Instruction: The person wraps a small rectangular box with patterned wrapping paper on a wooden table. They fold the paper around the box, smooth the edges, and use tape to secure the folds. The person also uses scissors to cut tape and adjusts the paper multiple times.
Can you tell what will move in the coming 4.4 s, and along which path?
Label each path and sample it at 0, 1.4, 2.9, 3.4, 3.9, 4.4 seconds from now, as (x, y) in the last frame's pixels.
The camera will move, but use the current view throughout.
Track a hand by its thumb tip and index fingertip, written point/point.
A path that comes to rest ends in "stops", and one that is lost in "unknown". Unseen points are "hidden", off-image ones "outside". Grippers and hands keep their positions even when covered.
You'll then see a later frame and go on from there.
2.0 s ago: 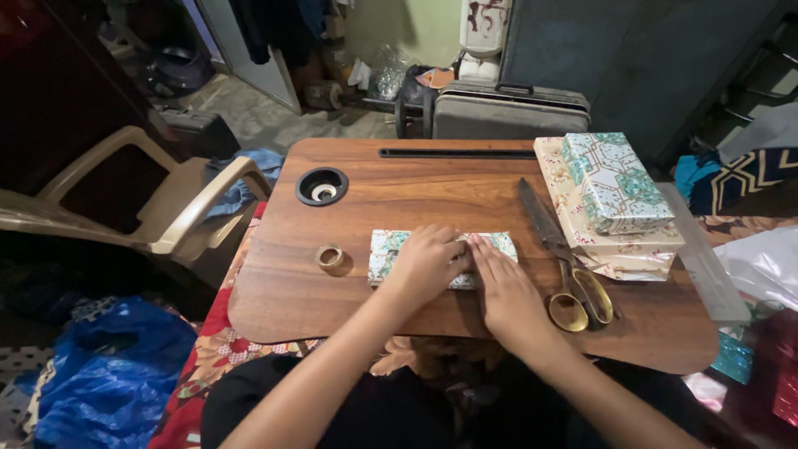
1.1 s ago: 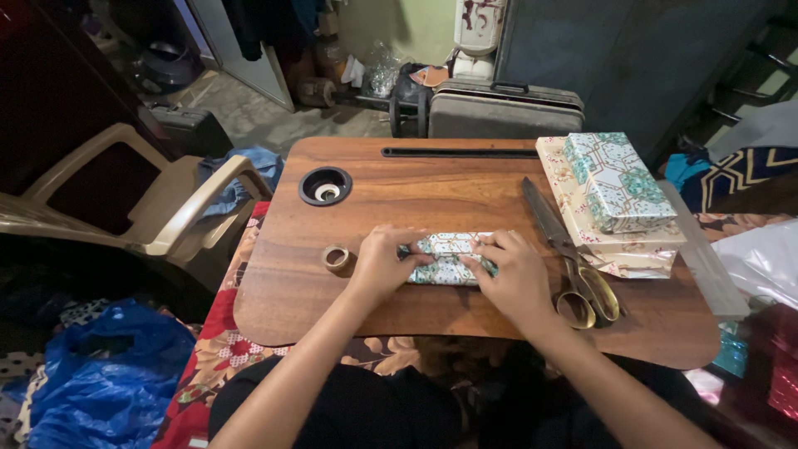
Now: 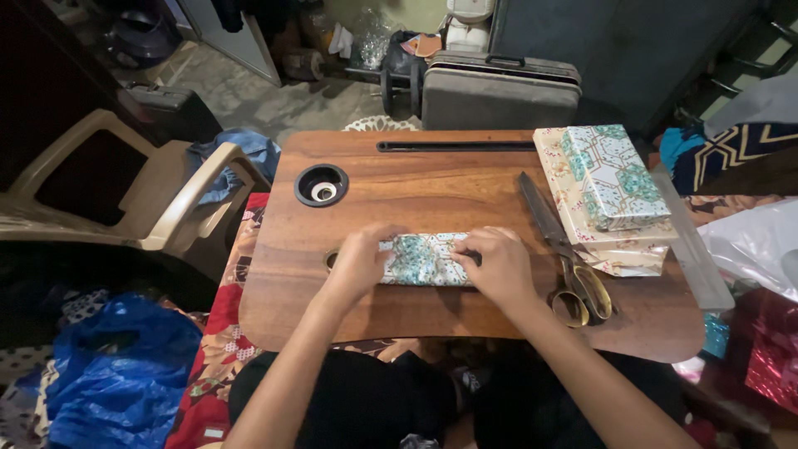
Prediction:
teal patterned wrapping paper sheet with white back: (433, 258) (462, 256) (477, 265) stops
left hand: (393, 251)/(406, 228) (439, 285)/(435, 258) (447, 293)/(452, 255) stops
right hand: (453, 255)/(460, 252) (469, 279)/(465, 243) (558, 285)/(573, 263) (555, 284)/(560, 274) (554, 284)/(560, 272) (559, 282)/(573, 259)

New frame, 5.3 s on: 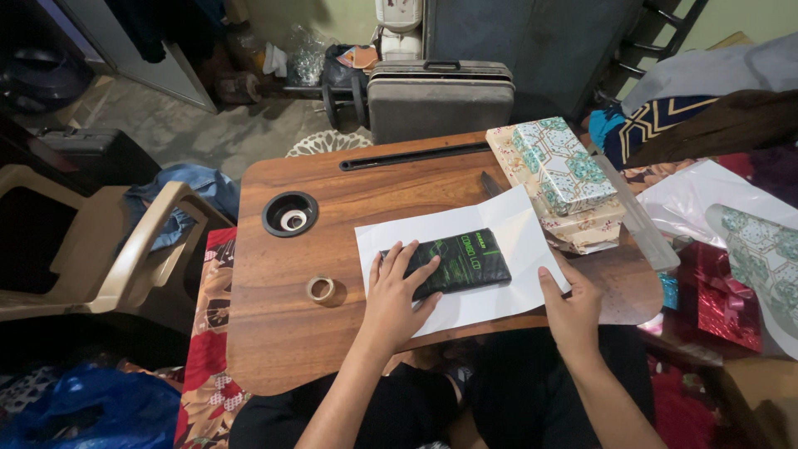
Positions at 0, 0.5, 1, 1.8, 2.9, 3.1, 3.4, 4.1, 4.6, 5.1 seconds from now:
teal patterned wrapping paper sheet with white back: (459, 267) (433, 272) (434, 270) (428, 274) (437, 273) (436, 273) (437, 274) (430, 279) stops
flat black box with green lettering: (445, 264) (437, 269) (439, 268) (431, 272) (429, 271) (427, 271) (428, 272) (422, 278) stops
small roll of clear tape: (322, 289) (322, 289) (322, 289) hidden (445, 258) (444, 257) (447, 257) (430, 276) (425, 299) (380, 241)
large brass-handled scissors: (491, 186) (491, 186) (491, 186) (491, 186) (532, 237) (514, 240) (489, 257) (476, 266) (491, 267) (491, 267)
left hand: (439, 295)/(438, 260) (439, 298)/(437, 262) (442, 296)/(436, 263) (367, 277)/(343, 249) (447, 284)/(471, 251) (448, 283)/(471, 251) (451, 283)/(467, 258) (435, 297)/(425, 288) (410, 315)/(420, 317) (357, 236)/(353, 236)
right hand: (541, 270)/(547, 247) (479, 290)/(470, 264) (443, 314)/(463, 274) (454, 308)/(462, 280) (534, 270)/(549, 269) (526, 279)/(546, 278) (505, 297)/(526, 294) (481, 294)/(477, 254) (433, 303)/(420, 282) (381, 255)/(363, 234)

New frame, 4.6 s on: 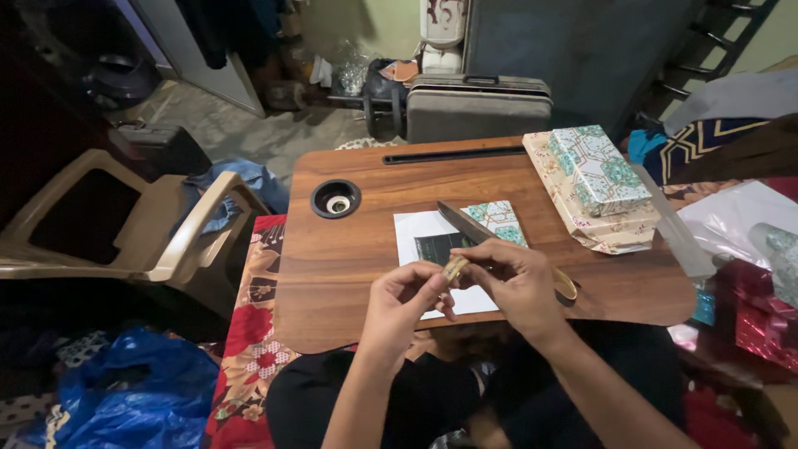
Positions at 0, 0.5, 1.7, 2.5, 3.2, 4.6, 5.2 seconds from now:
small roll of clear tape: (455, 268) (416, 217) (330, 222) (372, 253) (369, 246) (376, 252) (375, 251)
left hand: (443, 276)/(451, 280) (397, 209)/(393, 210) (321, 228)/(323, 228) (369, 250)/(359, 241) (360, 251)/(359, 238) (366, 254)/(360, 258) (365, 253)/(362, 255)
right hand: (464, 269)/(453, 249) (419, 225)/(404, 204) (339, 226)/(326, 213) (374, 261)/(371, 251) (379, 247)/(369, 244) (378, 256)/(376, 252) (377, 256)/(376, 253)

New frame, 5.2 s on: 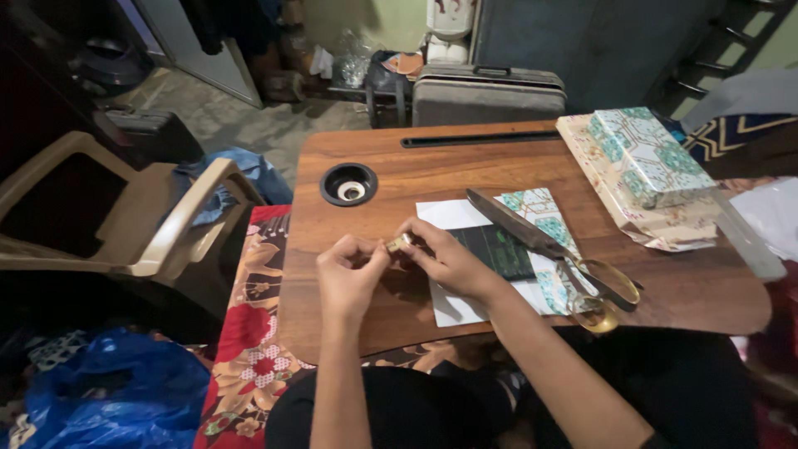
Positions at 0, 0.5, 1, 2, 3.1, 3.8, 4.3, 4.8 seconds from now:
small roll of clear tape: (399, 243) (401, 242) (401, 241) (400, 238) (424, 232) (398, 268) (415, 271) (450, 267)
large brass-handled scissors: (559, 253) (559, 253) (559, 253) (559, 253) (559, 253) (538, 241) (549, 249) (529, 238)
left hand: (386, 246)/(382, 249) (385, 250)/(382, 246) (386, 245)/(384, 246) (387, 240)/(385, 239) (398, 252)/(402, 244) (391, 252)/(382, 243) (396, 254)/(397, 242) (427, 247)/(433, 235)
right hand: (401, 249)/(399, 245) (402, 246)/(400, 242) (403, 246)/(401, 242) (402, 247)/(405, 242) (430, 213)/(420, 232) (544, 270)/(533, 248) (590, 299)/(603, 268) (565, 281)/(581, 273)

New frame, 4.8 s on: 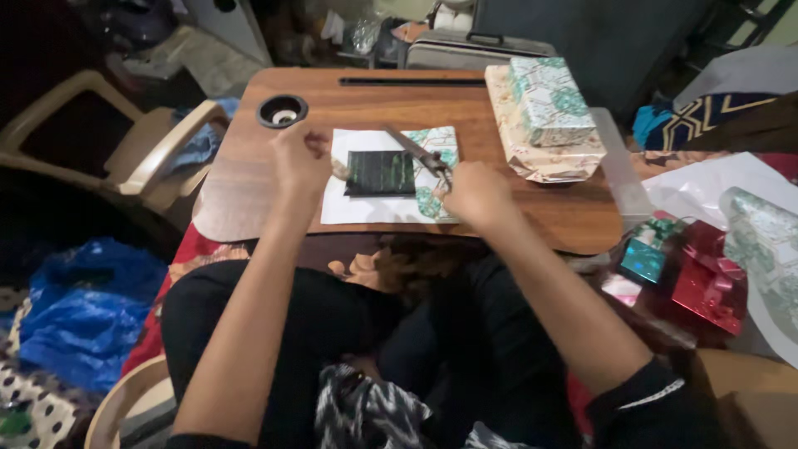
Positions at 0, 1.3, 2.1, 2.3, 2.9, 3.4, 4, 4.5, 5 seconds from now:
small roll of clear tape: (339, 170) (294, 139) (306, 166) (303, 168) (304, 170) (317, 164) (341, 142) (349, 134) (352, 140)
large brass-handled scissors: (436, 166) (334, 229) (327, 232) (324, 233) (328, 233) (327, 230) (334, 215) (432, 177) (426, 156)
left hand: (319, 150)/(323, 139) (286, 134)/(276, 127) (270, 177)/(263, 168) (269, 181)/(262, 172) (217, 186)/(198, 177) (205, 197)/(185, 188) (210, 194)/(117, 149) (349, 138)/(344, 122) (347, 140)/(345, 129)
right hand: (444, 194)/(463, 191) (366, 231)/(339, 275) (343, 248)/(343, 277) (341, 250)/(343, 278) (347, 250)/(345, 278) (345, 250)/(345, 278) (354, 233)/(351, 264) (417, 197)/(446, 220) (425, 189)/(437, 166)

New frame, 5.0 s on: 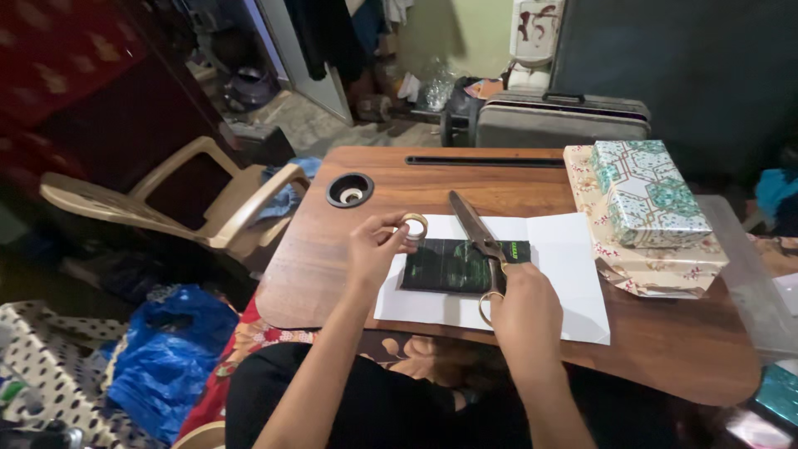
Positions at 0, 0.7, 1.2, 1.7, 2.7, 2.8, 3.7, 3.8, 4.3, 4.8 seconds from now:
small roll of clear tape: (413, 227) (388, 212) (395, 228) (397, 242) (397, 242) (397, 245) (395, 252) (397, 251) (399, 246) (409, 240)
left hand: (407, 228)/(406, 214) (377, 221)/(388, 190) (391, 234)/(387, 215) (390, 236)/(396, 231) (388, 241)/(387, 221) (386, 245)/(386, 230) (382, 253)/(386, 242) (383, 252)/(385, 240) (385, 243)/(392, 238) (394, 238)/(395, 235)
right hand: (487, 292)/(502, 267) (389, 229)/(393, 217) (406, 248)/(401, 228) (394, 260)/(395, 246) (403, 262)/(401, 254) (401, 267)/(396, 257) (397, 274)/(398, 265) (400, 274)/(400, 263) (402, 271)/(395, 262) (417, 254)/(422, 259)

